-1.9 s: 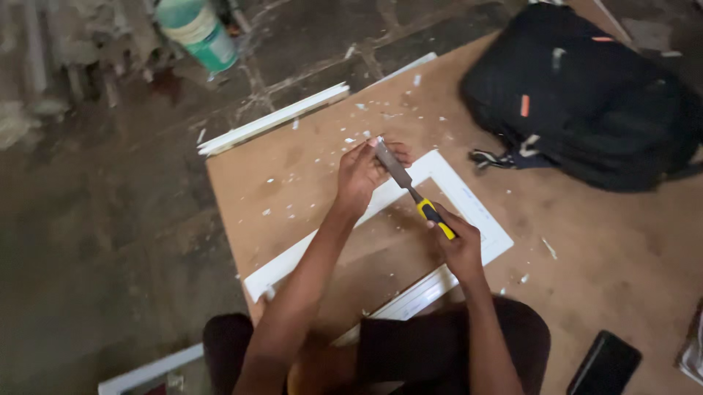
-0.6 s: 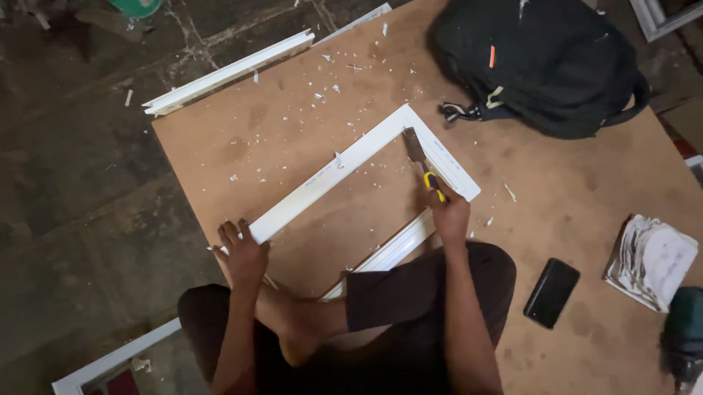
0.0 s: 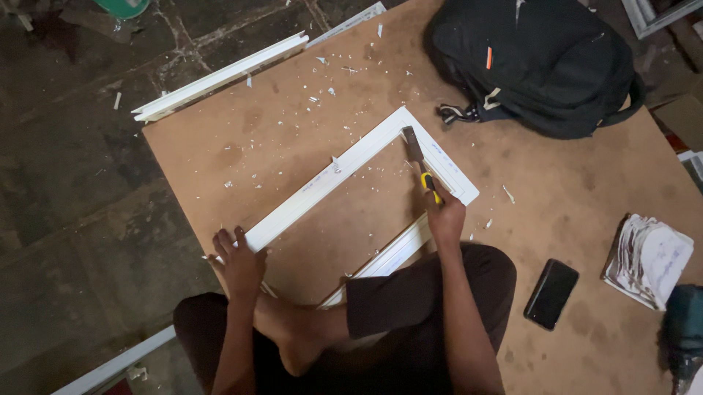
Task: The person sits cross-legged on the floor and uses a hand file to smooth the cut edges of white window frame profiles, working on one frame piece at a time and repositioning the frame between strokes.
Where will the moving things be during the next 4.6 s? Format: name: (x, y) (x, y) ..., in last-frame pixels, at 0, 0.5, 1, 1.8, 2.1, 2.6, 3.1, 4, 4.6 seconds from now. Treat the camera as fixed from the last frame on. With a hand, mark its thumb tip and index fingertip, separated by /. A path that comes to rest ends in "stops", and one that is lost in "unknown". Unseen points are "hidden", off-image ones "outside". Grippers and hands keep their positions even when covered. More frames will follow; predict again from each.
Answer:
white rectangular window frame: (349, 217) (347, 218) (345, 219) (341, 234) (331, 232) (341, 200) (370, 264) (398, 250) (401, 254)
chisel-like file with yellow and black handle: (423, 169) (422, 169) (424, 153) (389, 219) (375, 218) (532, 268) (566, 331) (374, 206) (376, 200)
left hand: (269, 252)/(236, 230) (269, 253)/(236, 230) (268, 248)/(236, 225) (252, 259)/(236, 250) (230, 222)/(201, 209) (357, 255)/(361, 225) (329, 289)/(339, 282) (346, 187)/(338, 168) (360, 168)/(339, 151)
right hand: (431, 191)/(437, 177) (424, 185)/(432, 173) (423, 163)/(421, 170) (388, 239)/(399, 225) (375, 239)/(392, 231) (496, 294)/(494, 281) (519, 352)/(513, 350) (378, 233)/(388, 210) (378, 225)/(388, 209)

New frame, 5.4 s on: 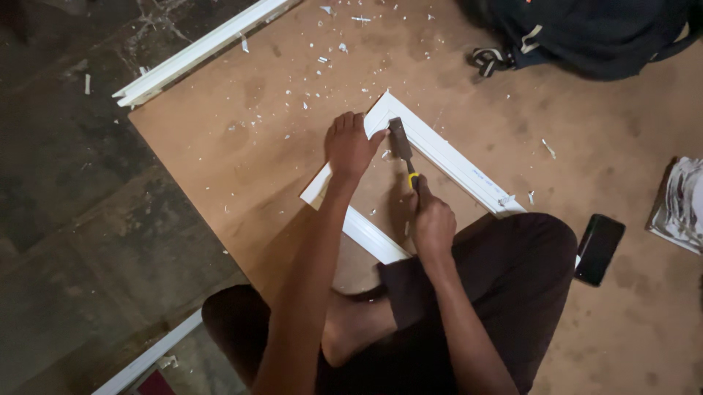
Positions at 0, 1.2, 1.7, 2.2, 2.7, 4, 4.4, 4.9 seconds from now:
chisel-like file with yellow and black handle: (410, 167) (410, 167) (408, 162) (410, 160) (411, 158) (405, 151) (423, 152) (409, 158)
left hand: (387, 131)/(361, 117) (381, 129)/(357, 114) (385, 113)/(382, 107) (386, 105)/(380, 96) (372, 101)/(369, 99) (379, 119)/(360, 117) stops
right hand: (415, 193)/(422, 176) (412, 191)/(421, 174) (410, 186)/(420, 171) (412, 185)/(421, 170) (415, 185)/(422, 167) (407, 178)/(416, 157) (424, 176)/(433, 159) (414, 185)/(422, 167)

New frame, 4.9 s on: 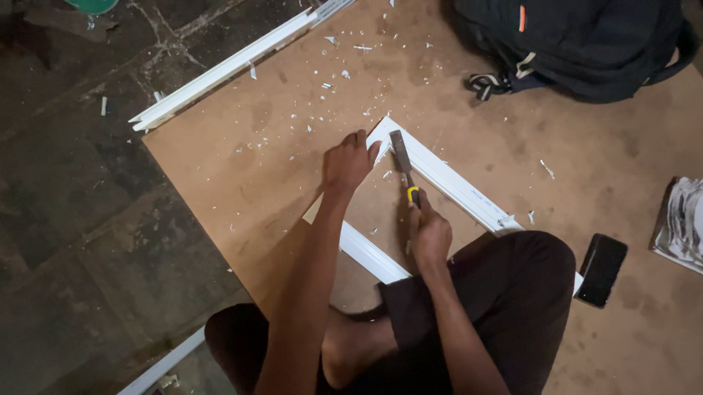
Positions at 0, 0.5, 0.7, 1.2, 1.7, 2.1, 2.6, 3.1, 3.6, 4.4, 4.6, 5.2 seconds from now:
chisel-like file with yellow and black handle: (410, 180) (411, 179) (411, 179) (408, 178) (389, 142) (410, 178) (408, 178) (409, 172) (450, 173) (415, 179) (405, 166) (521, 241)
left hand: (379, 142)/(362, 139) (379, 142)/(362, 140) (378, 142)/(362, 140) (379, 140)/(362, 136) (378, 142)/(359, 137) (378, 142)/(361, 136) (378, 142)/(361, 138) (378, 141)/(361, 137) (382, 158)/(386, 129) (367, 161)/(360, 144) (369, 157)/(359, 145) (309, 194)/(271, 182)
right hand: (414, 206)/(422, 189) (416, 208)/(424, 189) (414, 205)/(423, 188) (411, 202)/(421, 186) (392, 165)/(399, 153) (413, 205)/(422, 189) (412, 204)/(422, 188) (414, 196)/(420, 177) (458, 197)/(464, 184) (422, 197)/(429, 185) (408, 176)/(416, 167) (499, 270)/(491, 266)

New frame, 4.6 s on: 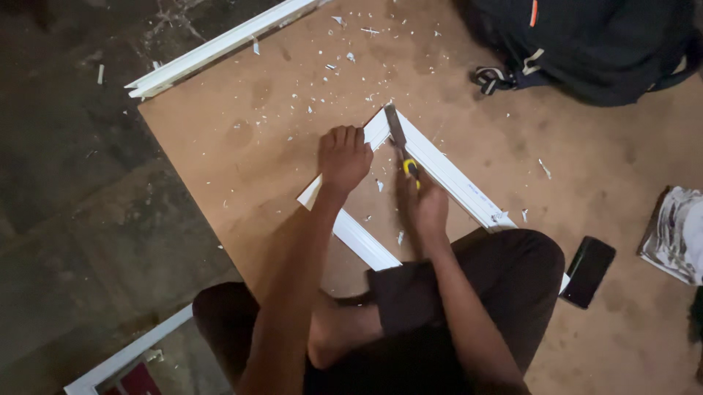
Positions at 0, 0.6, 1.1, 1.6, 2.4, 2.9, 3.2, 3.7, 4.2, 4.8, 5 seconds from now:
white rectangular window frame: (429, 232) (435, 228) (423, 225) (415, 177) (433, 198) (437, 205) (430, 203) (494, 172) (492, 192) (455, 137) (439, 126)
chisel-like file with yellow and black handle: (404, 155) (513, 238) (658, 353) (637, 389) (534, 240) (568, 255) (546, 243) outside hidden outside outside
left hand: (368, 144)/(359, 131) (305, 177)/(267, 162) (373, 232)/(341, 195) (399, 241)/(414, 222) (371, 242)/(398, 228) (370, 242)/(395, 227) (376, 243)/(400, 222) (452, 244)/(478, 211) (508, 258)/(514, 227) (505, 248)/(504, 218) (502, 230)/(500, 198)
right hand: (407, 165)/(415, 156) (489, 265)/(482, 260) (591, 356)/(592, 354) (585, 391)/(583, 388) (519, 250)/(535, 245) (543, 258)/(544, 250) (529, 257)/(537, 250) outside outside outside outside

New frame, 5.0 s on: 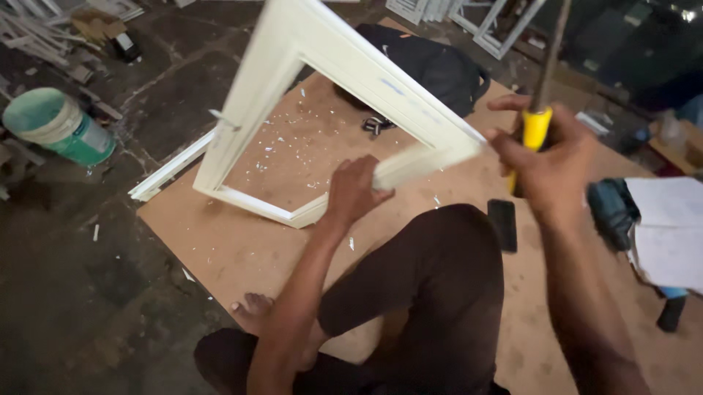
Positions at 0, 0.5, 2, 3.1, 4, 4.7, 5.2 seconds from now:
white rectangular window frame: (319, 137) (308, 120) (347, 217) (341, 222) stops
chisel-like file with yellow and black handle: (540, 101) (502, 96) (412, 154) (336, 175) (326, 169) (324, 171) (320, 171)
left hand: (392, 190)/(377, 168) (377, 170)/(361, 151) (311, 171)/(282, 165) (307, 181)/(282, 172) stops
right hand: (491, 133)/(501, 110) (447, 126)/(472, 122) (407, 168)/(411, 173) (351, 184)/(348, 174) (342, 180)/(336, 168) (340, 180)/(334, 169) (333, 180)/(328, 169)

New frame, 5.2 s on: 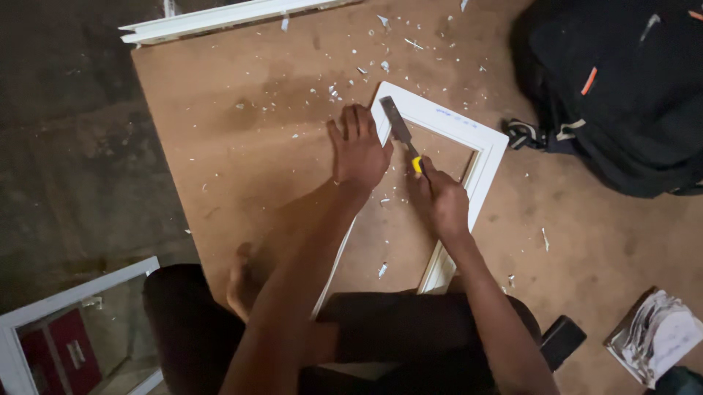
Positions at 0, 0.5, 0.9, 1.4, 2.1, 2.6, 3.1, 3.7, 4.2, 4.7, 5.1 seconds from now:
white rectangular window frame: (390, 218) (388, 217) (391, 220) (391, 218) (391, 220) (412, 233) (298, 97) (379, 214) (413, 209) (384, 213) (403, 212)
chisel-like file with yellow and black handle: (412, 150) (388, 105) (414, 151) (410, 142) (474, 202) outside (630, 311) outside outside outside outside
left hand: (388, 141)/(362, 107) (385, 148)/(361, 111) (387, 144)/(362, 114) (387, 142)/(361, 111) (387, 142)/(359, 112) (422, 117)/(392, 73) (175, 220)/(137, 193) (257, 255)/(214, 239) (227, 226)/(253, 208) (324, 241)/(357, 228) (349, 247)/(382, 243)
right hand: (420, 176)/(424, 155) (396, 125)/(398, 104) (420, 176)/(425, 155) (418, 167)/(422, 146) (469, 236)/(476, 221) outside (561, 309)/(556, 285) outside outside outside outside

